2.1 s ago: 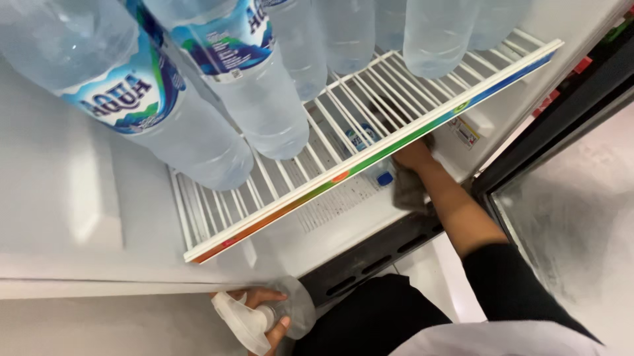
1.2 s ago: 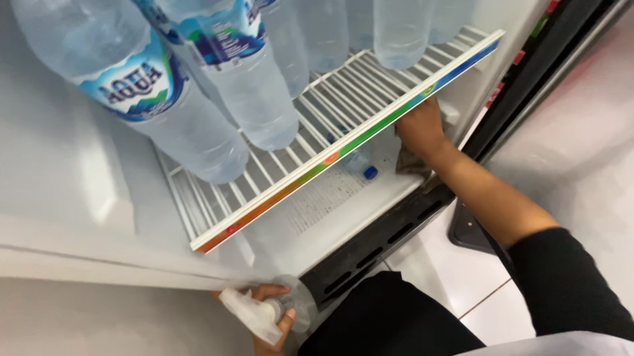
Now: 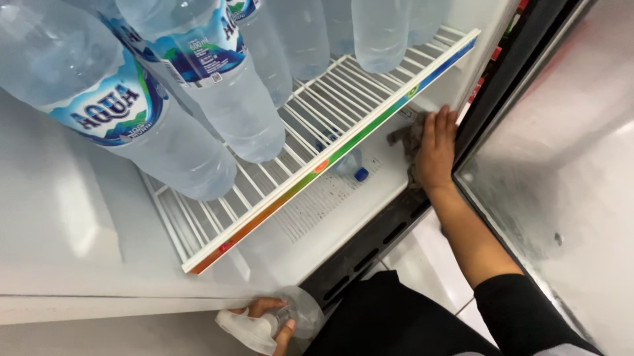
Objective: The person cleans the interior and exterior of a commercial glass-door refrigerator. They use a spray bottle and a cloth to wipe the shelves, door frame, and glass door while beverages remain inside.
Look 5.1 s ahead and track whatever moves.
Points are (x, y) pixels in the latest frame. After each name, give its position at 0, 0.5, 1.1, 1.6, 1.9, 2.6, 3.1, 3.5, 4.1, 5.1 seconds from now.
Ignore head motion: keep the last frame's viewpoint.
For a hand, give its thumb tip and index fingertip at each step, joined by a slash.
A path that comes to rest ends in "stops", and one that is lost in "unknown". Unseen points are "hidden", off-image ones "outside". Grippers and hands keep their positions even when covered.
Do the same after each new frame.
clear plastic spray bottle: (275, 320) (268, 315) (270, 313) (272, 316) (265, 317) (268, 324) (271, 323) (274, 322) (281, 330) (268, 354)
gray-brown cleaning cloth: (413, 143) (401, 151) (408, 147) (391, 166) (356, 197) (302, 265) (388, 184) (307, 262) (335, 243) (177, 323)
left hand: (289, 315)/(282, 304) (284, 310)/(278, 303) (288, 314)/(281, 304) (290, 317)/(281, 303) (286, 323)/(275, 306) (285, 332)/(274, 309) (286, 335)/(274, 309) (288, 334)/(280, 309) (289, 339)/(272, 306) outside/(238, 304)
right hand: (430, 135)/(431, 111) (383, 172)/(380, 157) (410, 154)/(404, 141) (392, 178)/(392, 170) (370, 205)/(359, 196) (299, 287)/(284, 275) (388, 182)/(382, 173) (308, 277)/(296, 270) (325, 250)/(317, 244) outside/(170, 354)

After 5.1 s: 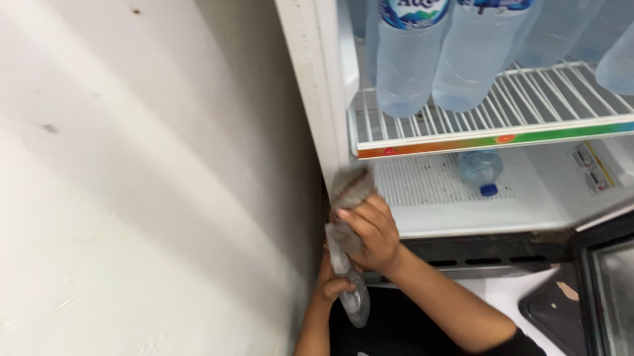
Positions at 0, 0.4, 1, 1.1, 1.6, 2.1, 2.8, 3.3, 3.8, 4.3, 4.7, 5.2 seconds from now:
clear plastic spray bottle: (349, 279) (345, 274) (434, 291) (487, 305) outside hidden hidden hidden hidden outside (196, 318) (236, 186)
gray-brown cleaning cloth: (351, 198) (340, 194) (565, 241) outside hidden hidden hidden hidden hidden outside (264, 194) (309, 126)
left hand: (346, 288)/(346, 230) (346, 282)/(354, 253) (427, 283)/(416, 270) (486, 296)/(476, 281) outside unknown
right hand: (334, 225)/(342, 212) (332, 205)/(322, 196) (528, 239)/(561, 225) outside unknown

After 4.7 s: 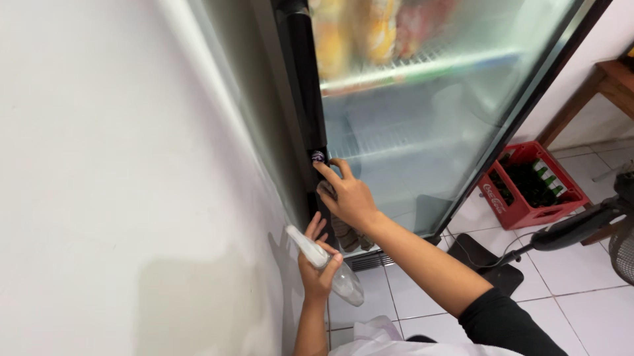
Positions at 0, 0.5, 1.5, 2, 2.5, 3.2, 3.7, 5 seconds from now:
clear plastic spray bottle: (327, 265) (325, 222) (323, 219) (320, 225) (319, 204) (331, 203) (296, 205) (326, 221)
gray-brown cleaning cloth: (345, 225) (352, 200) (456, 41) (403, 78) (365, 142) (384, 90) (368, 30) (308, 51)
black-framed glass refrigerator door: (426, 114) (438, 21) stops
left hand: (339, 254)/(336, 252) (335, 214)/(333, 209) (333, 210)/(328, 211) (327, 218)/(323, 215) (335, 200)/(303, 166) (346, 202)/(315, 164) (349, 199)/(314, 161) (340, 219)/(303, 178)
right hand: (322, 189)/(318, 161) (325, 173)/(317, 150) (441, 64)/(479, 35) (380, 103)/(385, 74) (349, 148)/(334, 137) (366, 96)/(352, 77) (356, 22)/outside (289, 97)/(300, 46)

